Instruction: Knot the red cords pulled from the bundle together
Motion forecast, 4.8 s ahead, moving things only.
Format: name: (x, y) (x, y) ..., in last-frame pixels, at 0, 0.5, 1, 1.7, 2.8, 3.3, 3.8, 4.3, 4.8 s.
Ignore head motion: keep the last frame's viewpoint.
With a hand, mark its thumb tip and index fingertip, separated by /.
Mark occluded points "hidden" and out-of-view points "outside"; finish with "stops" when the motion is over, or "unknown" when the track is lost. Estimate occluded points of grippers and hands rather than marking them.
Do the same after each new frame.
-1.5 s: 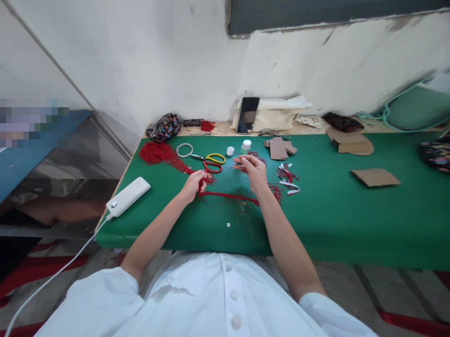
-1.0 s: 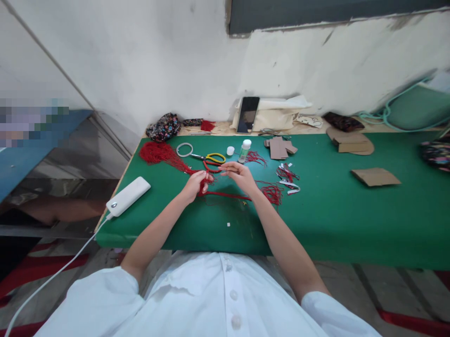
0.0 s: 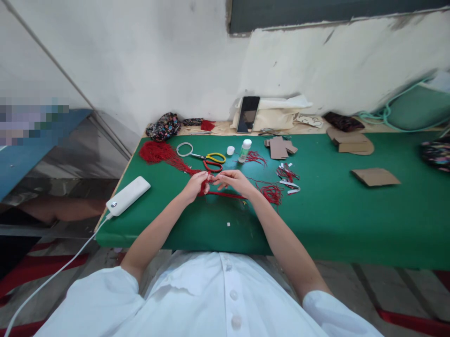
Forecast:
right hand: (217, 176)/(214, 180) (214, 184)/(210, 186) (218, 174)/(216, 176) (221, 170)/(225, 174) (227, 164)/(234, 170) (235, 158)/(235, 165) (245, 154)/(247, 162) (246, 155)/(247, 162) (262, 151)/(260, 160)

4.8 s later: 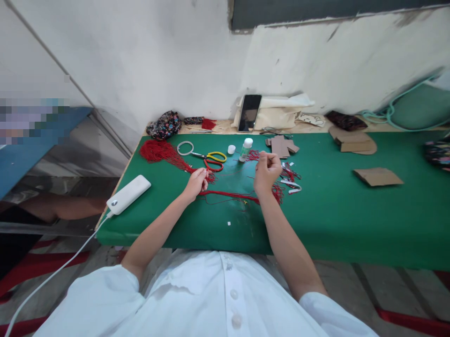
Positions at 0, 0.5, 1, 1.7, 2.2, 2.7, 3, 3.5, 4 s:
thin bunch of red cords: (231, 195) (219, 193) (220, 193) (222, 194) (224, 194) (224, 194) (221, 193) (221, 193) (230, 194)
left hand: (207, 169)/(205, 177) (212, 171)/(210, 179) (217, 173)/(212, 182) stops
right hand: (263, 150)/(261, 159) (209, 185)/(214, 189) (211, 184)/(215, 187) (214, 181)/(215, 182) (217, 177)/(216, 178) (217, 177)/(218, 178) (213, 182)/(213, 181) (213, 186)/(218, 190) (222, 170)/(231, 180)

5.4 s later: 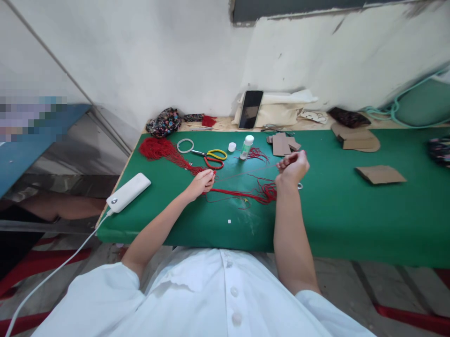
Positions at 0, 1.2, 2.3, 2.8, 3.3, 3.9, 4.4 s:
single red cord: hidden hidden hidden hidden (228, 175) (239, 177) (239, 177)
left hand: (217, 171)/(210, 179) (208, 163)/(205, 172) (208, 165)/(206, 172) (207, 163)/(204, 171) stops
right hand: (302, 150)/(292, 158) (218, 176)/(218, 175) (236, 159)/(237, 158) (221, 187)/(224, 183) (243, 170)/(242, 167) (272, 161)/(273, 159) (266, 157)/(264, 154)

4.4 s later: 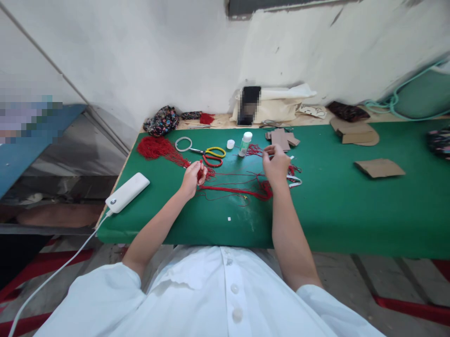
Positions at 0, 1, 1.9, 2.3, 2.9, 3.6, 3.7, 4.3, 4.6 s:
thin bunch of red cords: (231, 190) (225, 189) (225, 189) (225, 189) (223, 189) stops
single red cord: (238, 174) (252, 174) (252, 174) (253, 175) (251, 174) stops
left hand: (203, 161)/(201, 168) (205, 161)/(202, 169) (207, 162)/(204, 170) (207, 162)/(203, 171) (210, 165)/(207, 173) stops
right hand: (265, 153)/(263, 150) (221, 172)/(225, 180) (221, 173)/(223, 177) (224, 170)/(225, 175) (217, 174)/(214, 167) (212, 179)/(209, 178) stops

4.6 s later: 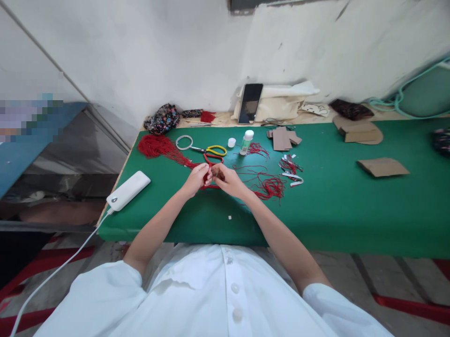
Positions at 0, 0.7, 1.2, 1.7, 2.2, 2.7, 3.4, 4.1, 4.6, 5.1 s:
thin bunch of red cords: (221, 188) (225, 188) (222, 188) (223, 189) (224, 188) (225, 189) (241, 191) (231, 189) stops
single red cord: (250, 172) (251, 172) (251, 173) (251, 172) (250, 172) (250, 172) (244, 172) (246, 178) (302, 168) (299, 186)
left hand: (212, 164)/(209, 172) (208, 162)/(206, 171) (215, 164)/(211, 172) (218, 167)/(212, 174) (218, 167)/(213, 175) (217, 167)/(211, 175) (196, 152)/(196, 163) stops
right hand: (215, 178)/(212, 175) (214, 172)/(215, 175) (211, 174)/(211, 175) (214, 171)/(216, 173) (217, 167)/(218, 170) (217, 168)/(218, 170) (204, 190)/(206, 189) (278, 148)/(284, 164) (384, 166)/(390, 172) (404, 188)/(385, 174)

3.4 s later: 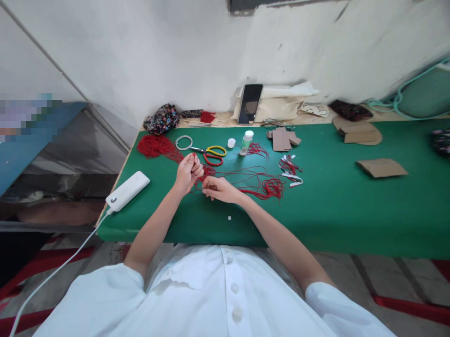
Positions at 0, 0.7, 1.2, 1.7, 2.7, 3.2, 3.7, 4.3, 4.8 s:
thin bunch of red cords: (240, 191) (230, 190) (230, 190) (231, 189) (230, 172) (230, 190) (224, 193) (224, 196) (221, 217)
single red cord: (243, 172) (245, 178) (301, 168) (298, 186) (298, 196) stops
left hand: (196, 152)/(195, 163) (195, 152)/(195, 163) (196, 153)/(195, 163) (196, 152)/(195, 163) (191, 155)/(189, 162) (195, 161)/(191, 170) (195, 175)/(183, 187) (199, 179)/(185, 189) (200, 185)/(187, 189)
right hand: (203, 190)/(205, 190) (277, 148)/(284, 164) (383, 167)/(389, 172) (403, 188)/(384, 174) (269, 161)/(261, 180) (274, 172)/(272, 198) (232, 191)/(225, 198) (232, 193)/(230, 200) (230, 187)/(228, 184)

